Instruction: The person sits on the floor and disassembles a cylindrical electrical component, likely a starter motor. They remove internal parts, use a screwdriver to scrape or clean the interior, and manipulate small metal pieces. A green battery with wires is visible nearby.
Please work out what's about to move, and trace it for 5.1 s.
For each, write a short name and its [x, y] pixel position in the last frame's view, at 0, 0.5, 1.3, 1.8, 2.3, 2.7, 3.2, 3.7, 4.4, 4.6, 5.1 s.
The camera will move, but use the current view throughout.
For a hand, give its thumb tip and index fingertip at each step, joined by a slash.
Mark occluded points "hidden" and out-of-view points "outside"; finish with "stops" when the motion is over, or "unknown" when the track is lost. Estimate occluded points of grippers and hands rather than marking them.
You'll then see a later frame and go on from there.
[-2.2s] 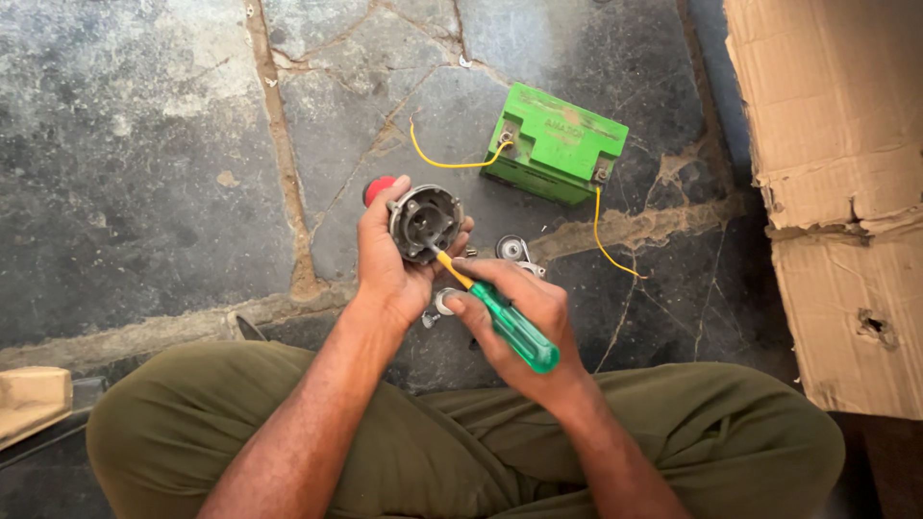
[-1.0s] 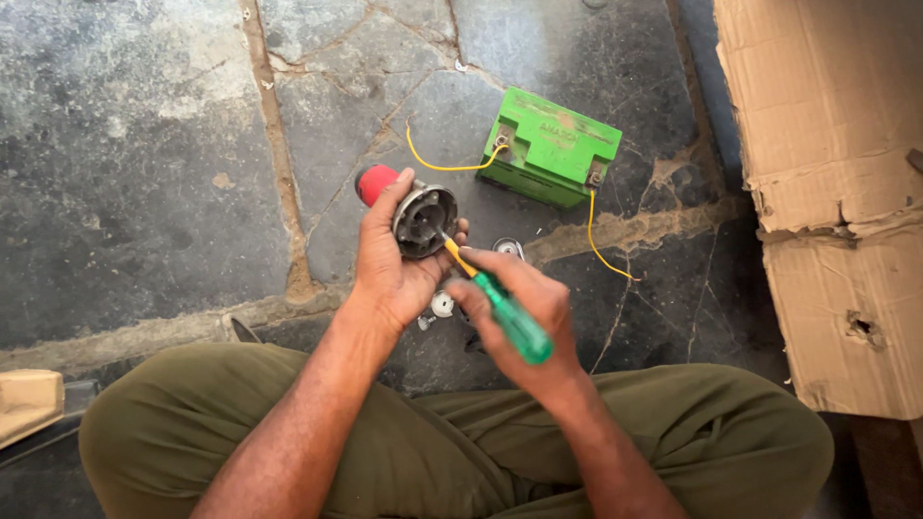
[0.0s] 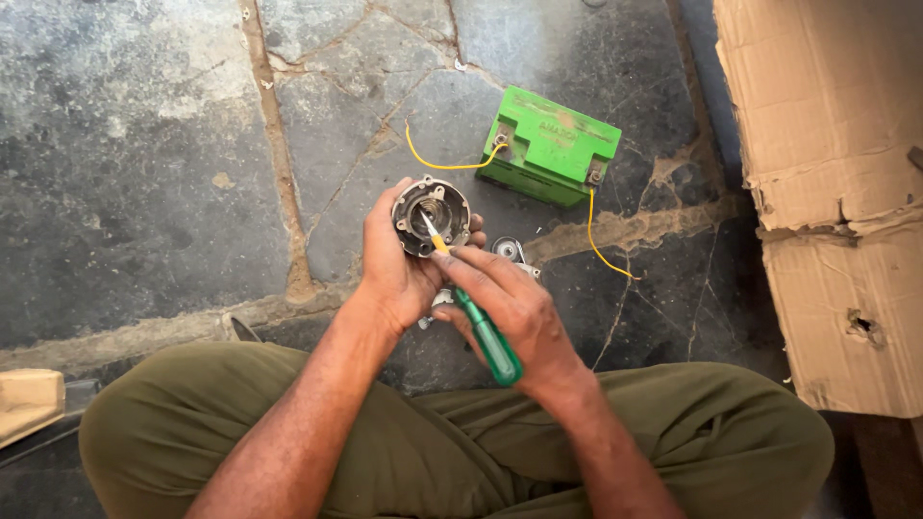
red cylindrical motor with metal housing: [428, 218] [432, 217] [434, 217] [430, 215] [431, 214] [434, 214] [429, 215] [431, 209] [419, 204] [393, 192] [365, 213]
green-handled screwdriver: [473, 307] [476, 307] [463, 318] [468, 320] [467, 320] [463, 332] [479, 310] [479, 308] [515, 273] [611, 240] [559, 227]
left hand: [403, 181]/[455, 198] [407, 180]/[456, 200] [410, 182]/[462, 203] [406, 187]/[456, 202] [412, 185]/[461, 203] [416, 179]/[466, 203] [413, 180]/[461, 196] [416, 175]/[461, 190] [411, 172]/[455, 186] [400, 166]/[427, 185] [379, 236]/[331, 199]
right hand: [439, 311]/[444, 253] [445, 300]/[454, 240] [445, 307]/[443, 253] [445, 312]/[443, 257] [447, 312]/[444, 257] [440, 317]/[440, 271] [452, 298]/[458, 253] [450, 294]/[456, 252] [493, 249]/[490, 239] [579, 212]/[582, 244] [556, 254]/[577, 235]

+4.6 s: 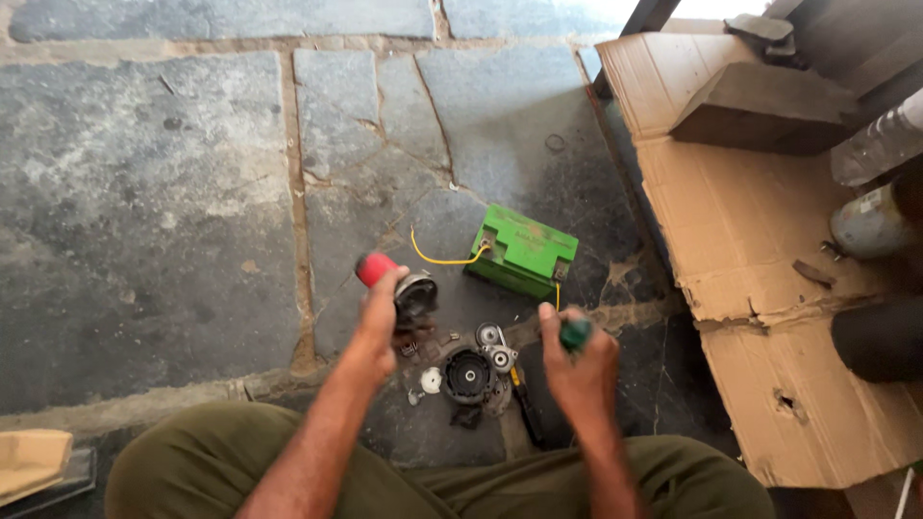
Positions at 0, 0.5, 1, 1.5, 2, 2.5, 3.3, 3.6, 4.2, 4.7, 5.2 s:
red cylindrical motor with metal housing: [399, 288] [371, 307] [401, 305] [404, 298] stops
green-handled screwdriver: [574, 334] [532, 328] [525, 338] [529, 338] hidden hidden hidden [534, 352] stops
small dark metal rotor: hidden [409, 345] [409, 345] [409, 345] [417, 335] [468, 328] [508, 325] [479, 315] [430, 274] [422, 271] [416, 276]
left hand: [401, 271]/[421, 288] [376, 331]/[336, 298] [409, 347]/[375, 289] [398, 343]/[398, 318] [417, 355]/[411, 323] [473, 355]/[468, 320] [488, 328]/[517, 321] [457, 319]/[483, 313] [417, 282]/[433, 268] [403, 275]/[424, 265] [393, 261]/[416, 279]
right hand: [547, 310]/[551, 338] [531, 353]/[548, 336] [541, 362]/[543, 358] [535, 374]/[539, 365] [512, 378]/[531, 357] [522, 303]/[519, 292] [504, 344]/[525, 301] [488, 333]/[512, 294] [550, 332]/[567, 324] [521, 375]/[540, 368] [502, 402]/[524, 380]

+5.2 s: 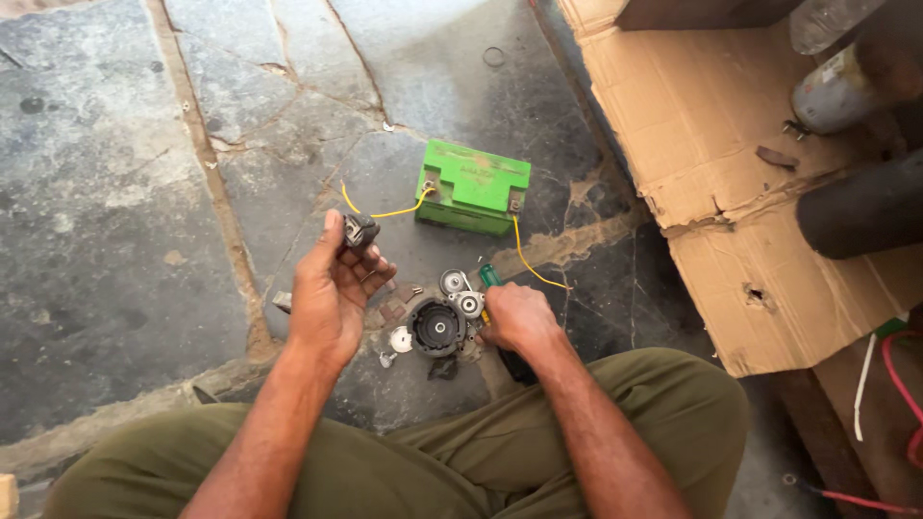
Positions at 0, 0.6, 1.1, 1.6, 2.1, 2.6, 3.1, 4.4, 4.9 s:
green-handled screwdriver: [490, 280] [503, 297] [604, 220] [543, 292] [526, 312] [535, 312] [530, 310] [532, 311] [541, 313]
small dark metal rotor: [359, 231] [365, 227] [392, 237] [399, 231] [388, 229] [386, 234] [386, 236] [393, 241] [426, 235]
left hand: [328, 219]/[361, 235] [342, 231]/[367, 218] [367, 237]/[402, 220] [364, 224]/[400, 224] [386, 240]/[389, 218] [380, 245]/[379, 225] [381, 253]/[379, 235] [402, 256]/[400, 223] [439, 257]/[427, 222]
right hand: [480, 342]/[499, 317] [520, 323]/[528, 314] [596, 242]/[551, 282] [465, 300]/[450, 267] [450, 277]/[465, 241] [468, 269]/[489, 249] [468, 274]/[489, 243] [467, 274]/[475, 253] [478, 272]/[482, 246]

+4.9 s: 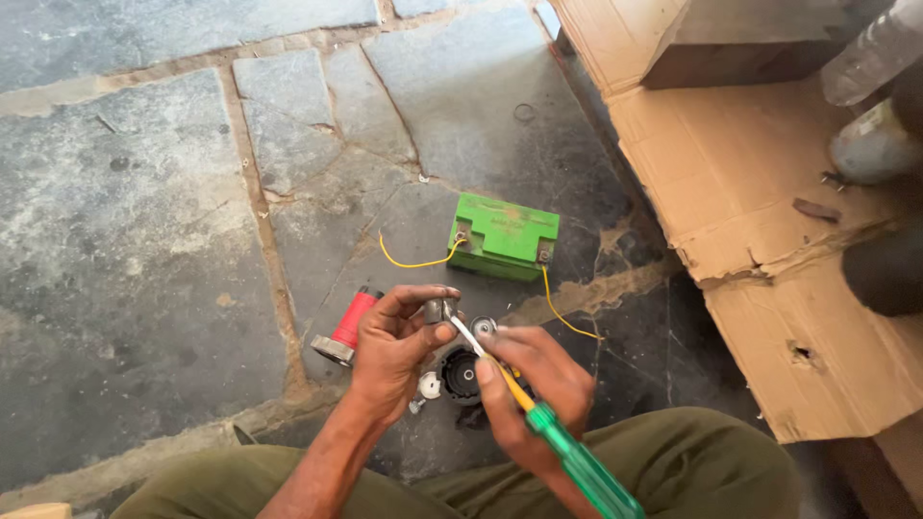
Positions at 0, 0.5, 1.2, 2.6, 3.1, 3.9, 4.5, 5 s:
green-handled screwdriver: [541, 417] [555, 415] [530, 416] [521, 418] stops
small dark metal rotor: [440, 308] [446, 308] [459, 313] [454, 314] stops
right hand: [486, 358]/[489, 332] [509, 358]/[503, 326] [485, 359]/[488, 326] [476, 358]/[481, 340] stops

